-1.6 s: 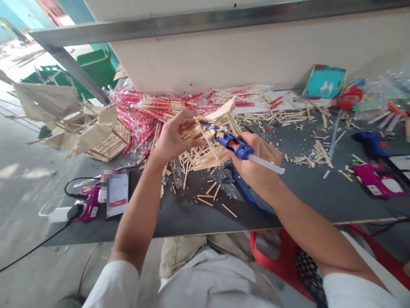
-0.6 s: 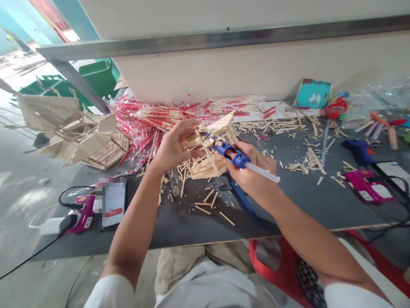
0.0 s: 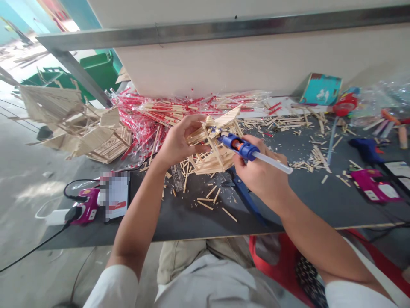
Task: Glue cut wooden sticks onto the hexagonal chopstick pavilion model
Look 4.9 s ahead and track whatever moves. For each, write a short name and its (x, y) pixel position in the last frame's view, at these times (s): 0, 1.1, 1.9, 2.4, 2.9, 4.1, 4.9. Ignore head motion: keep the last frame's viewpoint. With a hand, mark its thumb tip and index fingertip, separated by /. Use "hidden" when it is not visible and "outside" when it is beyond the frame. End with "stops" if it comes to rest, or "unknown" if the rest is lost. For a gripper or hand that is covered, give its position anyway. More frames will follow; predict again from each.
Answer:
hexagonal wooden stick pavilion model: (213, 143) (220, 145) (221, 146) (216, 145) (212, 140) (217, 137) (218, 137)
blue hot glue gun with orange trigger: (240, 147) (307, 150) (294, 146) (288, 147) (279, 149) (282, 156) (282, 156)
left hand: (210, 150)/(205, 119) (212, 154)/(208, 121) (211, 156)/(209, 131) (214, 152)/(215, 133) (213, 152)/(219, 144) (216, 154)/(226, 151) (222, 154)/(228, 155)
right hand: (240, 150)/(240, 140) (268, 152)/(278, 166) (272, 148)/(281, 153) (269, 150)/(275, 155) (270, 154)/(275, 155) (231, 162)/(228, 159) (231, 167)/(228, 160)

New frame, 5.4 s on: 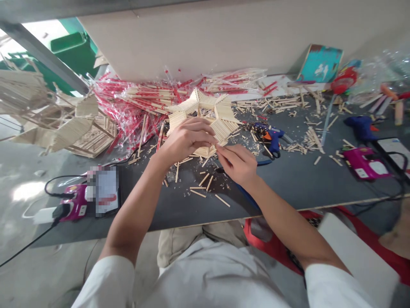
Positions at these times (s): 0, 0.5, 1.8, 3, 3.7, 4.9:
blue hot glue gun with orange trigger: (272, 139) (272, 139) (266, 135) (264, 140) (268, 156) (271, 126)
left hand: (212, 143)/(218, 144) (213, 144)/(220, 136) (211, 143)/(214, 143) (219, 148)/(224, 133) (218, 150)/(220, 132) (210, 146)/(212, 144)
right hand: (220, 154)/(214, 149) (222, 153)/(218, 146) (261, 132)/(258, 129) (259, 153)/(265, 145) (243, 165)/(259, 161) (244, 142)/(262, 131)

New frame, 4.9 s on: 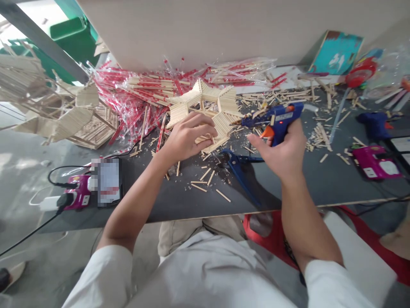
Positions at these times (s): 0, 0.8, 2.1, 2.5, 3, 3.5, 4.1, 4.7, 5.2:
hexagonal wooden stick pavilion model: (204, 115) (193, 115) stops
blue hot glue gun with orange trigger: (279, 120) (231, 89) (221, 95) (220, 95) (220, 95) (221, 95) (221, 94) (225, 93) (222, 96)
left hand: (213, 140)/(215, 137) (196, 136)/(200, 135) (197, 138)/(195, 137) (198, 138)/(195, 135) (198, 137)/(194, 134) (198, 138)/(194, 134) (198, 138)/(196, 133) (197, 139)/(198, 126) (196, 139)/(197, 126)
right hand: (249, 137)/(268, 125) (235, 109)/(246, 98) (225, 112)/(227, 104) (223, 114)/(225, 104) (225, 112)/(224, 104) (226, 112)/(223, 104) (224, 110)/(223, 102) (224, 110)/(222, 97) (220, 112)/(223, 102)

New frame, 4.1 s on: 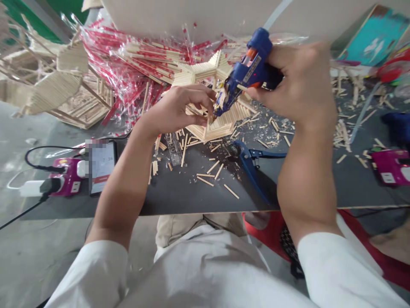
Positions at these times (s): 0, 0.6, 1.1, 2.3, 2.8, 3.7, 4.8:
blue hot glue gun with orange trigger: (251, 68) (256, 64) (251, 69) (254, 67) (258, 62) (256, 65) (256, 65)
left hand: (215, 124)/(210, 118) (212, 125)/(214, 109) (211, 125)/(213, 108) (212, 125)/(213, 109) (211, 125)/(216, 103) stops

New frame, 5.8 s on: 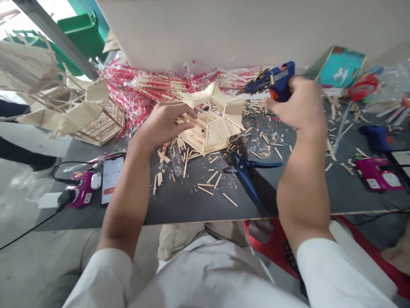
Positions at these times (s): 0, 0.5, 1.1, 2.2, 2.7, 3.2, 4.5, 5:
blue hot glue gun with orange trigger: (275, 82) (279, 99) (284, 126) stops
left hand: (196, 125)/(197, 120) (210, 149)/(214, 126) (214, 149)/(214, 117) (209, 149)/(209, 117) (206, 146)/(208, 118) (202, 143)/(208, 117) (212, 149)/(213, 116) (213, 141)/(212, 110)

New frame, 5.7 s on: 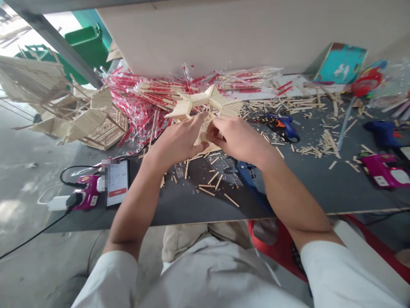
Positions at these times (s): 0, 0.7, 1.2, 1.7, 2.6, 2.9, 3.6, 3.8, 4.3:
left hand: (204, 142)/(208, 114) (203, 141)/(207, 114) (202, 143)/(206, 114) (202, 142)/(205, 118) (201, 142)/(205, 117) (199, 142)/(204, 112) (199, 143)/(201, 103) stops

